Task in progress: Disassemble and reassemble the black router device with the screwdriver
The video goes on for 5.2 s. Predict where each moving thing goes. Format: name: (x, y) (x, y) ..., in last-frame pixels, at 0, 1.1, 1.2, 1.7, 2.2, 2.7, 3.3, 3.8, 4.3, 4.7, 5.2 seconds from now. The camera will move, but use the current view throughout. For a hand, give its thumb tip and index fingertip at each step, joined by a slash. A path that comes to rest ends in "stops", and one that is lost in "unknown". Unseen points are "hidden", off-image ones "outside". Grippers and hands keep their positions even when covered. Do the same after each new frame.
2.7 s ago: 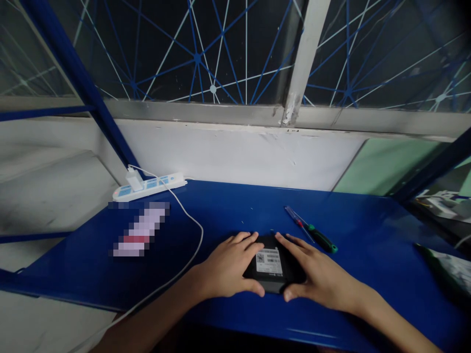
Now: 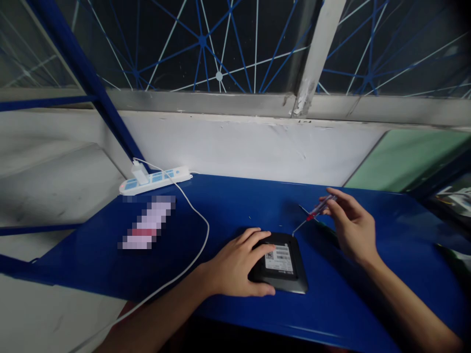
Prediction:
clear and red screwdriver: (314, 214) (307, 221) (307, 221) (304, 213) (303, 213) (302, 214) (309, 221) (306, 234) stops
right hand: (327, 201)/(327, 190) (319, 206)/(315, 198) (319, 206)/(316, 197) (318, 204)/(319, 196) (314, 205)/(315, 197) (313, 206)/(314, 198) (321, 205)/(320, 197) (312, 213)/(307, 205) (311, 214)/(306, 206) stops

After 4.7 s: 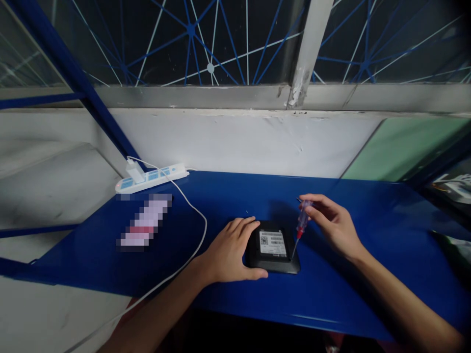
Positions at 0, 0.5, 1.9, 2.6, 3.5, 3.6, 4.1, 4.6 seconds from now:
clear and red screwdriver: (300, 228) (300, 229) (265, 201) (282, 222) (280, 226) (280, 227) (279, 228) (292, 219)
right hand: (305, 206)/(300, 199) (304, 206)/(299, 200) (273, 197)/(276, 191) (298, 209)/(296, 204) (294, 213)/(291, 207) (294, 213)/(290, 208) (293, 214)/(290, 208) (304, 207)/(306, 198)

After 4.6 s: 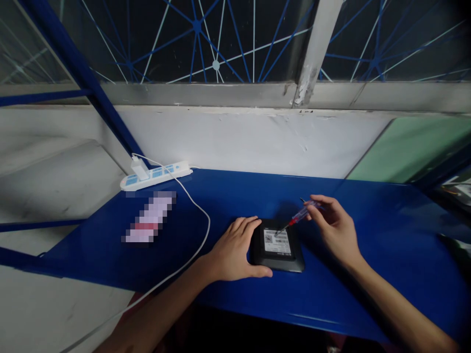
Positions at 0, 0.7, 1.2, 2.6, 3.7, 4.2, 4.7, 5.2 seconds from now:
clear and red screwdriver: (296, 219) (308, 211) (307, 209) (309, 213) (309, 213) (308, 213) (308, 212) (308, 216)
left hand: (273, 280)/(264, 222) (272, 280)/(264, 222) (271, 278)/(264, 222) (271, 276)/(265, 223) (271, 276)/(265, 224) (271, 276)/(265, 224) (271, 276)/(265, 224) (271, 266)/(265, 220)
right hand: (309, 206)/(311, 198) (320, 202)/(323, 191) (316, 208)/(320, 184) (317, 206)/(320, 191) (316, 205)/(317, 191) (317, 206)/(318, 193) (312, 208)/(315, 190) (314, 209)/(325, 188)

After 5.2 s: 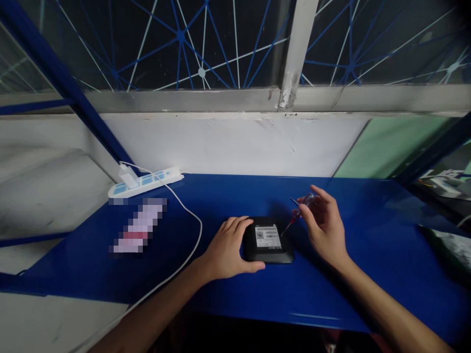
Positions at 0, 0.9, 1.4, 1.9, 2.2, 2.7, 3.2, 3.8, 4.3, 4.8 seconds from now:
black router with white label: (267, 240) (269, 228) stops
left hand: (263, 267)/(256, 222) (264, 253)/(258, 212) stops
right hand: (301, 208)/(310, 187) (300, 209)/(305, 191) (301, 210)/(306, 192) (300, 212)/(303, 194) (303, 208)/(304, 193) (304, 206)/(306, 190) (301, 207)/(306, 192) (304, 207)/(306, 189) (302, 207)/(302, 191) (301, 208)/(302, 192)

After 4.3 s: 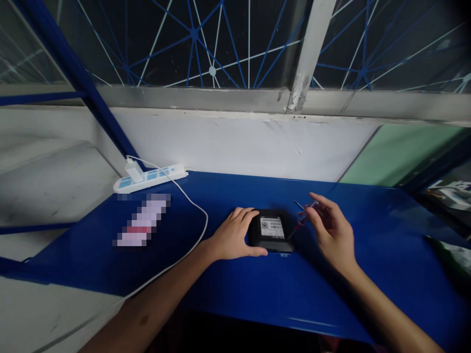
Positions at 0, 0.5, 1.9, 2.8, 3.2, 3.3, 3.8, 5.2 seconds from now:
clear and red screwdriver: (302, 219) (303, 219) (274, 213) stops
right hand: (308, 211)/(309, 195) (306, 211)/(309, 195) (283, 209)/(283, 190) (282, 212)/(282, 195) (282, 212)/(280, 199) (284, 211)/(280, 199) (285, 210)/(282, 196) (281, 211)/(281, 194)

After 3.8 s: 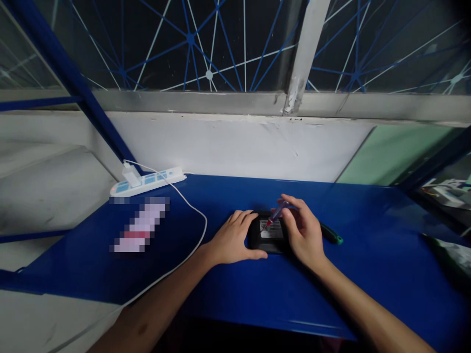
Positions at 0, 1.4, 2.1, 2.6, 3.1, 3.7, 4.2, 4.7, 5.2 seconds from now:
clear and red screwdriver: (273, 218) (275, 219) (276, 217) (296, 214) (295, 224) stops
green and black screwdriver: (327, 232) (327, 232) (327, 232) (327, 232) (322, 226) (319, 220) (332, 194) (328, 200) (325, 215)
right hand: (284, 212)/(281, 198) (281, 213)/(280, 196) (282, 210)/(286, 190) (292, 202)/(293, 192) (294, 208)/(295, 201) (325, 227)/(326, 220) (342, 188)/(350, 179) (335, 193)/(341, 184) (320, 204)/(321, 196)

